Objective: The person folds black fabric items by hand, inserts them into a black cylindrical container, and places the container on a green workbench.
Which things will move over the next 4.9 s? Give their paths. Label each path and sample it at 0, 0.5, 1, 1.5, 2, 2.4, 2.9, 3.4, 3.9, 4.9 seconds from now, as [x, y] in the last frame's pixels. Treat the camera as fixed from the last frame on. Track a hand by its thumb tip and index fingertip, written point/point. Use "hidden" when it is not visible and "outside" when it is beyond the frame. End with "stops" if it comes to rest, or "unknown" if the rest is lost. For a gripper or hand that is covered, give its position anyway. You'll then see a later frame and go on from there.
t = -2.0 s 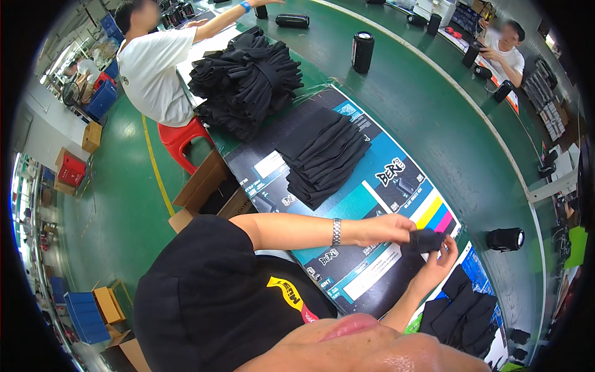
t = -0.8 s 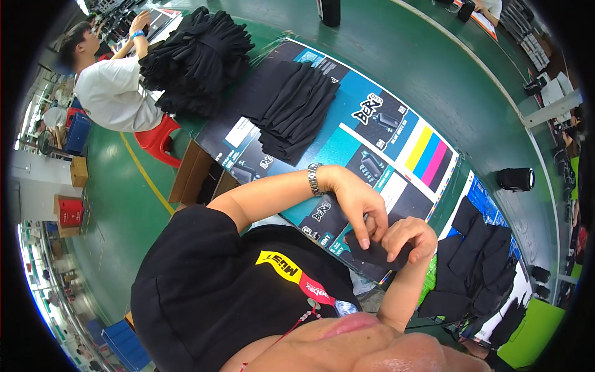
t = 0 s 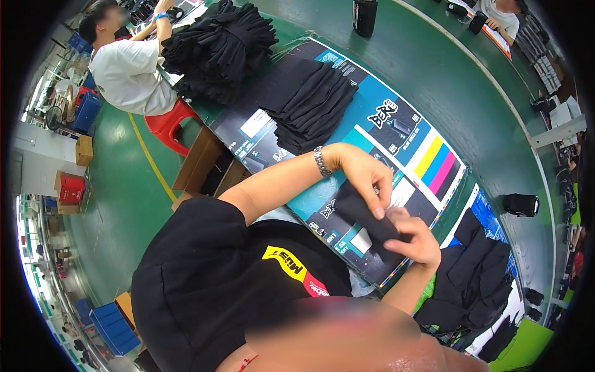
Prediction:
black fabric sleeve: [368, 219] [395, 170] [330, 89] [322, 86] stops
black fabric sleeve: hidden hidden [467, 227] [441, 195] [408, 192] [401, 181] [395, 192] [389, 191] [389, 196] [407, 196]
left hand: [376, 218]/[366, 207] [398, 158]/[400, 157] [336, 80]/[324, 69] [413, 164]/[423, 144] [417, 178]/[415, 184] [414, 178]/[411, 176] [416, 175]/[415, 177] [416, 175]/[415, 174] [413, 177]/[409, 179] [405, 182]/[414, 165]
right hand: [389, 243]/[396, 241] [422, 193]/[424, 177] [475, 224]/[484, 224] [462, 198]/[459, 188] [437, 185]/[431, 177] [444, 188]/[442, 186] [420, 183]/[420, 182] [416, 184]/[417, 180] [411, 185]/[413, 184] [429, 187]/[424, 186]

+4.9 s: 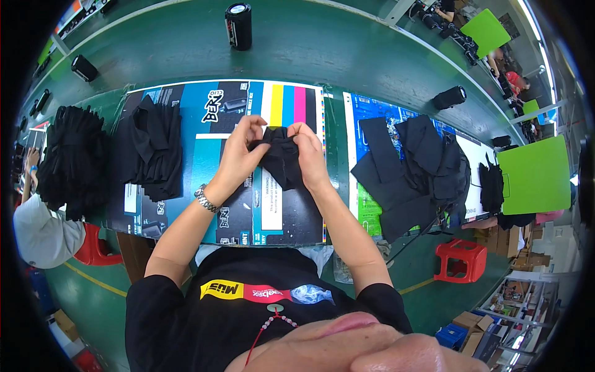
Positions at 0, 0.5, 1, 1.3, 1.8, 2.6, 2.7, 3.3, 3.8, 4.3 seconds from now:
black fabric sleeve: [281, 156] [268, 151] [290, 136] [286, 139] [276, 152] [289, 199] [296, 198] [297, 196] [322, 199] [326, 94]
left hand: [269, 147]/[266, 127] [254, 135]/[253, 122] [275, 140]/[278, 140] [268, 135]/[269, 130] [261, 140]/[268, 138] [265, 169]/[262, 185] [275, 193]/[261, 198] [275, 187]/[274, 181] [319, 197]/[317, 170] [328, 46]/[332, 55]
right hand: [294, 134]/[288, 136] [271, 148]/[277, 131] [304, 124]/[303, 123] [301, 123]/[290, 122] [296, 145]/[278, 140] [333, 181]/[315, 190] [345, 175]/[319, 187] [300, 209]/[308, 201] [334, 180]/[346, 187] [359, 89]/[337, 82]

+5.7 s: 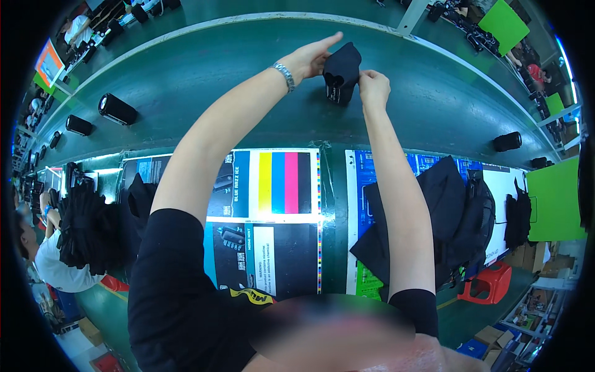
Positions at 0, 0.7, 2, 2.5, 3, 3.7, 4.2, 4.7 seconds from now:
black fabric sleeve: [341, 68] [362, 86] [297, 97] [311, 79] [322, 68] [345, 87] [345, 95] [362, 172]
black cylindrical speaker: [338, 86] [361, 82] [306, 97] [311, 87] [317, 86] [343, 87] [346, 91] [362, 171]
left hand: [343, 47]/[343, 58] [346, 66]/[346, 66] [264, 85]/[285, 82] [318, 59]/[318, 60] [324, 51]/[311, 51] [325, 47]/[346, 64] [309, 71]/[315, 78] [382, 215]/[387, 204]
right hand: [359, 71]/[359, 73] [374, 93]/[374, 96] [328, 84]/[348, 75] [299, 86]/[329, 57] [309, 64]/[326, 69] [370, 57]/[347, 58] [375, 73]/[363, 79] [428, 141]/[419, 140]

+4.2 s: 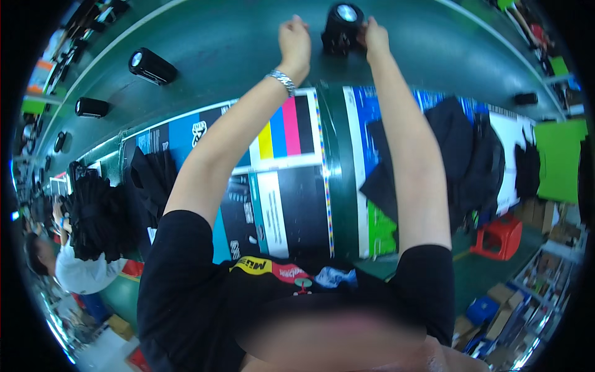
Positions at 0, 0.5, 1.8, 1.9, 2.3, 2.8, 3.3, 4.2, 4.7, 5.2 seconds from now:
black fabric sleeve: [342, 32] [360, 87] stops
black cylindrical speaker: [342, 29] [361, 86] stops
black fabric sleeve: hidden [407, 149] [270, 175] [264, 190] [254, 161] [254, 165] [253, 156] [272, 155] [276, 182] [279, 284]
left hand: [302, 15]/[309, 22] [394, 155]/[398, 143] [240, 154]/[239, 141] [253, 162]/[253, 148] [231, 151]/[237, 145] [243, 163]/[248, 155] [242, 157]/[242, 148] [246, 158]/[245, 145] [264, 182]/[260, 184] [252, 291]/[255, 274]
right hand: [373, 14]/[362, 21] [436, 77]/[427, 77] [276, 151]/[287, 159] [268, 161]/[282, 166] [254, 165]/[257, 154] [260, 165]/[273, 167] [263, 165]/[277, 167] [280, 142]/[272, 138] [289, 154]/[280, 155] [312, 296]/[303, 283]

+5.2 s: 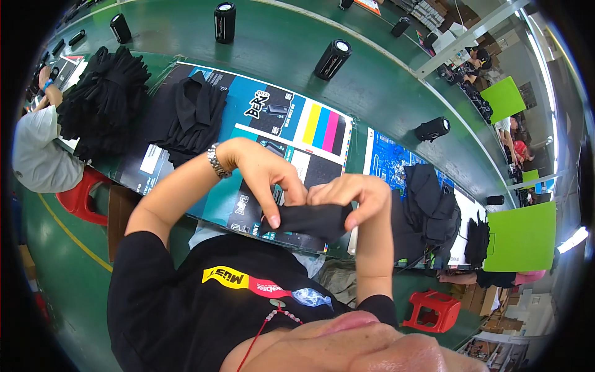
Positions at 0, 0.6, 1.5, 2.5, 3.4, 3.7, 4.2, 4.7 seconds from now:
black fabric sleeve: [311, 221] [320, 204] [358, 66] [360, 85] [365, 69] [377, 75] [375, 78] [379, 75]
black cylindrical speaker: [333, 59] [333, 59] [333, 59] [361, 85] [366, 69] [374, 82] stops
left hand: [276, 228]/[277, 218] [337, 187]/[327, 183] [350, 53]/[349, 55] [362, 71]/[362, 77] [348, 41]/[366, 47] [366, 44]/[365, 45] [394, 66]/[386, 62] [378, 39]/[382, 48]
right hand: [350, 228]/[334, 225] [339, 189]/[342, 201] [378, 63]/[378, 60] [374, 87]/[371, 88] [389, 76]/[372, 75] [370, 78]/[389, 76] [373, 72]/[383, 79] [420, 77]/[396, 74]

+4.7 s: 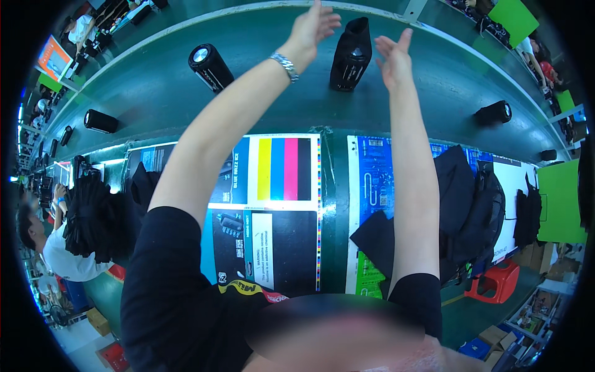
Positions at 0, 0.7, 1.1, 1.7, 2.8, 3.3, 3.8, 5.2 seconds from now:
black fabric sleeve: [352, 46] [367, 72] [391, 112] stops
black cylindrical speaker: [350, 63] [368, 71] [391, 113] stops
black fabric sleeve: hidden hidden [394, 229] [308, 188] [292, 186] [254, 169] [275, 190] [294, 233]
black fabric sleeve: hidden hidden hidden [339, 236] [369, 201] [379, 169] [392, 186] [392, 186]
left hand: [320, 2]/[336, 12] [334, 49]/[339, 56] [388, 227]/[397, 209] [296, 174]/[298, 161] [272, 187]/[273, 169] [225, 166]/[226, 143] [259, 183]/[258, 174] [265, 229]/[263, 223]
right hand: [408, 30]/[377, 36] [385, 57]/[374, 61] [441, 90]/[430, 94] [333, 182]/[332, 179] [321, 183]/[334, 168] [324, 181]/[352, 154] [296, 193]/[294, 176] [312, 201]/[305, 224]

